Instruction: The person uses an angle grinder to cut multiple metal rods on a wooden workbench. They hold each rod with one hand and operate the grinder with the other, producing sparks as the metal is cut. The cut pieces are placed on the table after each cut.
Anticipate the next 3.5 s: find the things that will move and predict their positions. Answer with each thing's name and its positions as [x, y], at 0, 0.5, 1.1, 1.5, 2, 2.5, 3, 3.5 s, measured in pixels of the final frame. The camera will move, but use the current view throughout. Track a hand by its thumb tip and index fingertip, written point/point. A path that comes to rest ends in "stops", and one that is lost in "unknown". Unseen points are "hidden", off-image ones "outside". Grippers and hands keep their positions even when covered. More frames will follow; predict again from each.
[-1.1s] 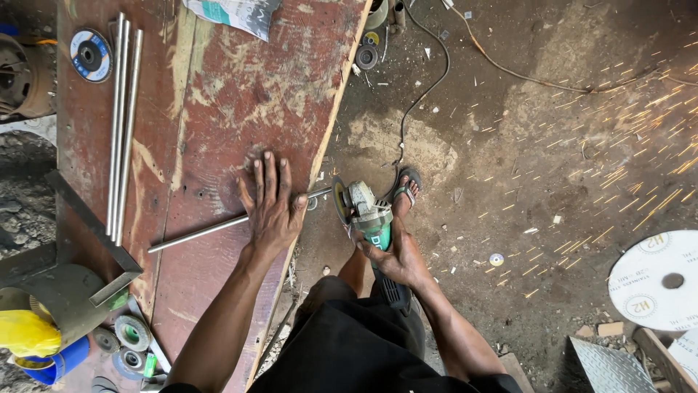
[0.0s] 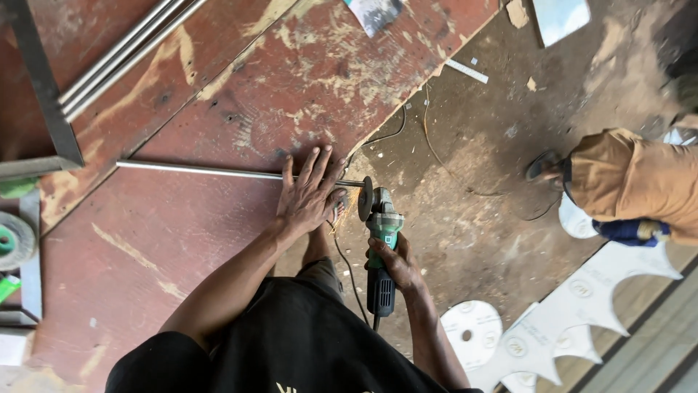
green and black angle grinder: [383, 240] [388, 234] [387, 220] [386, 217] [386, 225] [423, 227] [352, 163] [259, 163]
long steel rod: [241, 174] [240, 160] [239, 143] [240, 135] [239, 150] [268, 182] [265, 271] [209, 288]
left hand: [345, 192]/[344, 160] [355, 166]/[351, 138] [357, 130]/[346, 97] [358, 114]/[346, 82] [355, 147]/[344, 116] [322, 197]/[327, 185] [319, 262]/[308, 236] [257, 266]/[240, 246]
right hand: [364, 239]/[370, 244] [375, 230]/[379, 233] [374, 218]/[377, 223] [373, 212]/[376, 219] [372, 221]/[377, 226] [425, 220]/[414, 217] [355, 141]/[337, 154] [253, 147]/[244, 159]

